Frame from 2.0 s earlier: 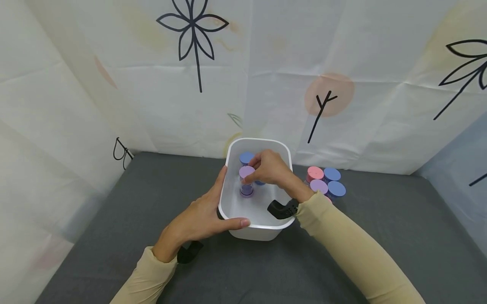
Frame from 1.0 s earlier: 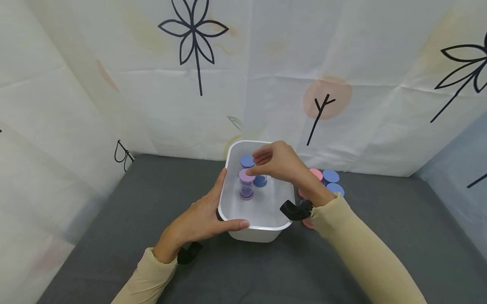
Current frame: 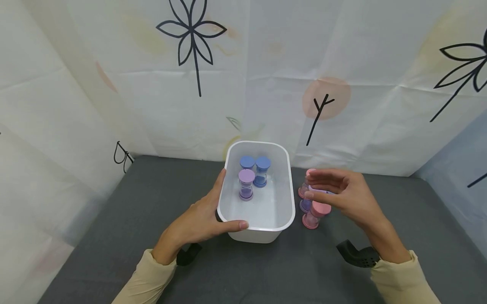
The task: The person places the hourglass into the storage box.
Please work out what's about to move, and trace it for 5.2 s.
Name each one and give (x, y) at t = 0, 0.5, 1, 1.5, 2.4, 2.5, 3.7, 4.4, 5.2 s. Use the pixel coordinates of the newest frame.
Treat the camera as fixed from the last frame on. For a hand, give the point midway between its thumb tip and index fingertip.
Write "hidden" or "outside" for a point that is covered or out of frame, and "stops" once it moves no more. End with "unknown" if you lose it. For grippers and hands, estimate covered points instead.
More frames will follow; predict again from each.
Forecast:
blue hourglass: (332, 194) (332, 194) (332, 194) (332, 194) (332, 195) (332, 195) (344, 193) (354, 187) (326, 174)
right hand: (308, 185) (334, 188) (338, 188) (341, 188) (333, 192) (333, 193) (351, 186) (365, 180) (337, 166)

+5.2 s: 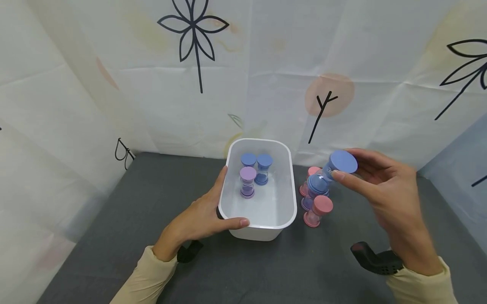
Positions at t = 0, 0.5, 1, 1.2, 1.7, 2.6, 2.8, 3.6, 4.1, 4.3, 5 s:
blue hourglass: (331, 172) (297, 163) (274, 156) (268, 154) (259, 162) (269, 171) (267, 174) (263, 181) stops
right hand: (340, 164) (301, 153) (274, 146) (267, 144) (255, 151) (266, 164) (265, 168) (261, 175) (262, 178) stops

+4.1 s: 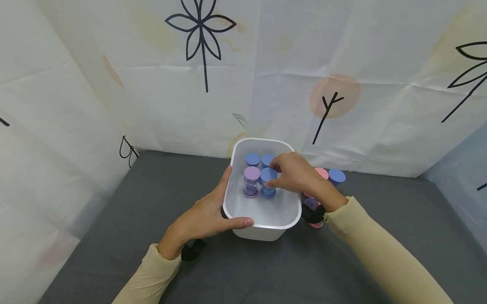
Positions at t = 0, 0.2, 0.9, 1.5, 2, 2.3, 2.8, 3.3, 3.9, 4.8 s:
right hand: (267, 178) (267, 179) (266, 180) (267, 182) (266, 182) (269, 178) (292, 180) (325, 193) (335, 198) (329, 205)

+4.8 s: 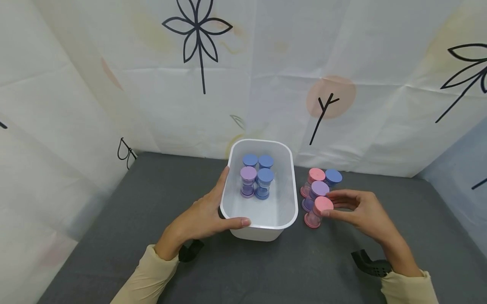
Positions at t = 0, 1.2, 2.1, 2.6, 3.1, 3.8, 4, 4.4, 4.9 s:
pink hourglass: (318, 212) (319, 211) (341, 198) (342, 202) (307, 184) (257, 182) (253, 187) (252, 192) (248, 195)
right hand: (325, 205) (323, 209) (351, 193) (352, 196) (311, 176) (254, 173) (249, 179) (245, 186) (243, 189)

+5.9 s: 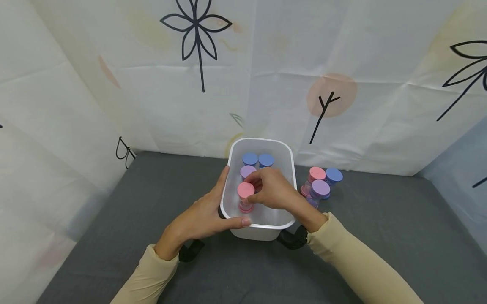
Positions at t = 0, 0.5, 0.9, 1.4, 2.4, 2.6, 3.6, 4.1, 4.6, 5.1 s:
right hand: (242, 195) (242, 194) (244, 195) (246, 195) (257, 182) (269, 183) (329, 176) (328, 182) (323, 187) (318, 190)

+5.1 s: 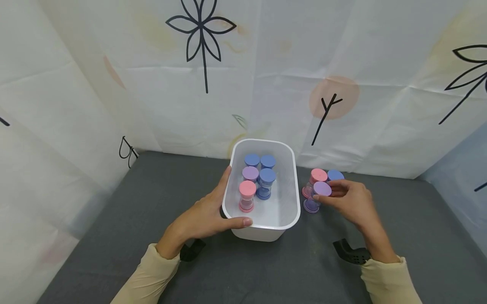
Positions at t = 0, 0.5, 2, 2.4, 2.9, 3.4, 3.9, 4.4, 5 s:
purple hourglass: (317, 198) (319, 198) (342, 191) hidden (311, 191) (281, 185) (269, 189) (268, 193) (266, 196)
right hand: (320, 192) (320, 193) (342, 184) (336, 187) (315, 184) (281, 180) (268, 184) (265, 192) (264, 197)

